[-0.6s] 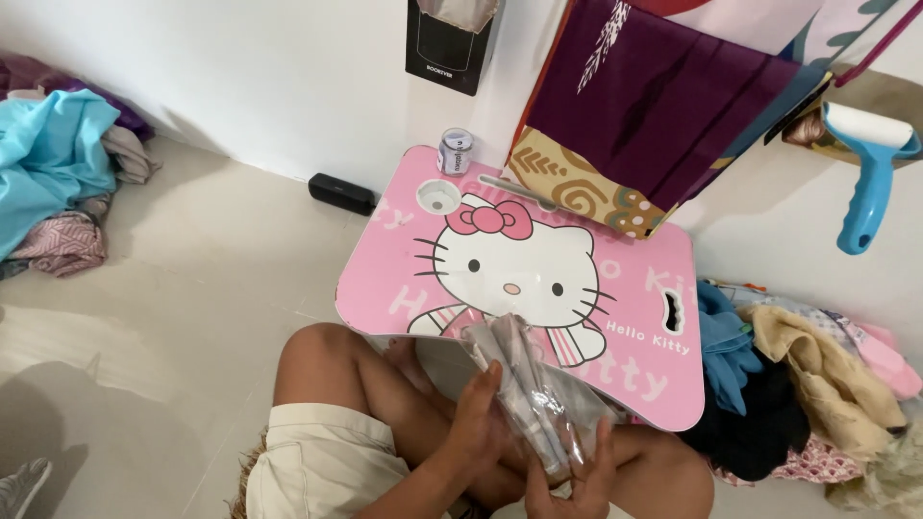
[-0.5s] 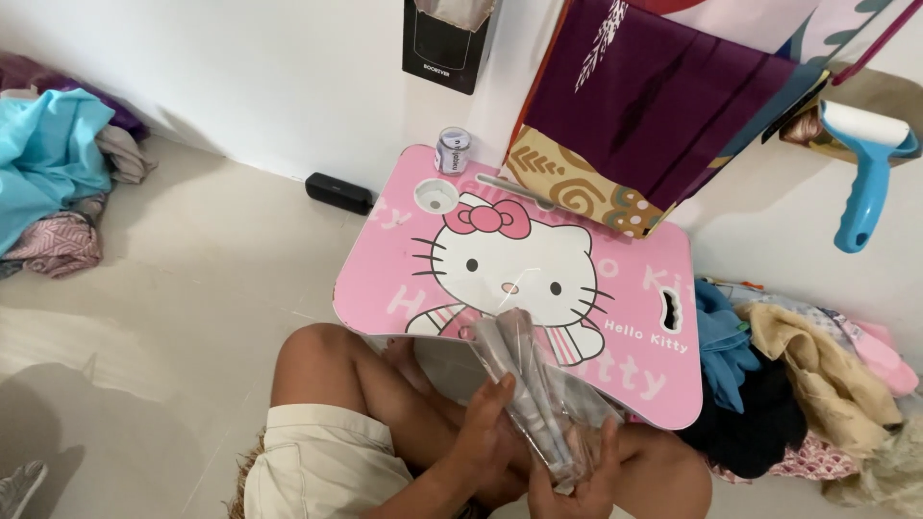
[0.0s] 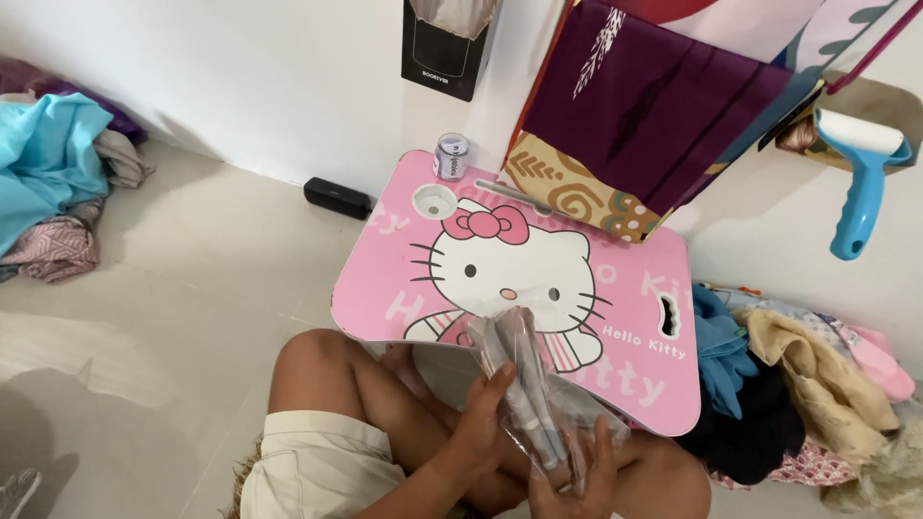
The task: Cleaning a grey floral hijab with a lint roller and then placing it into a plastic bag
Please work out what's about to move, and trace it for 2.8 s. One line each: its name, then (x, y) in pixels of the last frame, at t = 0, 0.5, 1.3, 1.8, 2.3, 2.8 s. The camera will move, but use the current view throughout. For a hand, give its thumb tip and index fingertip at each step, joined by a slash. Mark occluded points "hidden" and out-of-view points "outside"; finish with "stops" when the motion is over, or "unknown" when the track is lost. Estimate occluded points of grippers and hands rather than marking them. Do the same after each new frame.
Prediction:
left hand: (512, 361)/(525, 360) (516, 360)/(517, 356) (492, 357)/(521, 358) (492, 361)/(522, 362) (512, 375)/(534, 372) (510, 360)/(528, 358)
right hand: (550, 450)/(580, 435) (526, 462)/(594, 425) (575, 437)/(577, 412) (591, 432)/(602, 458) (576, 461)/(611, 405) (563, 464)/(584, 442)

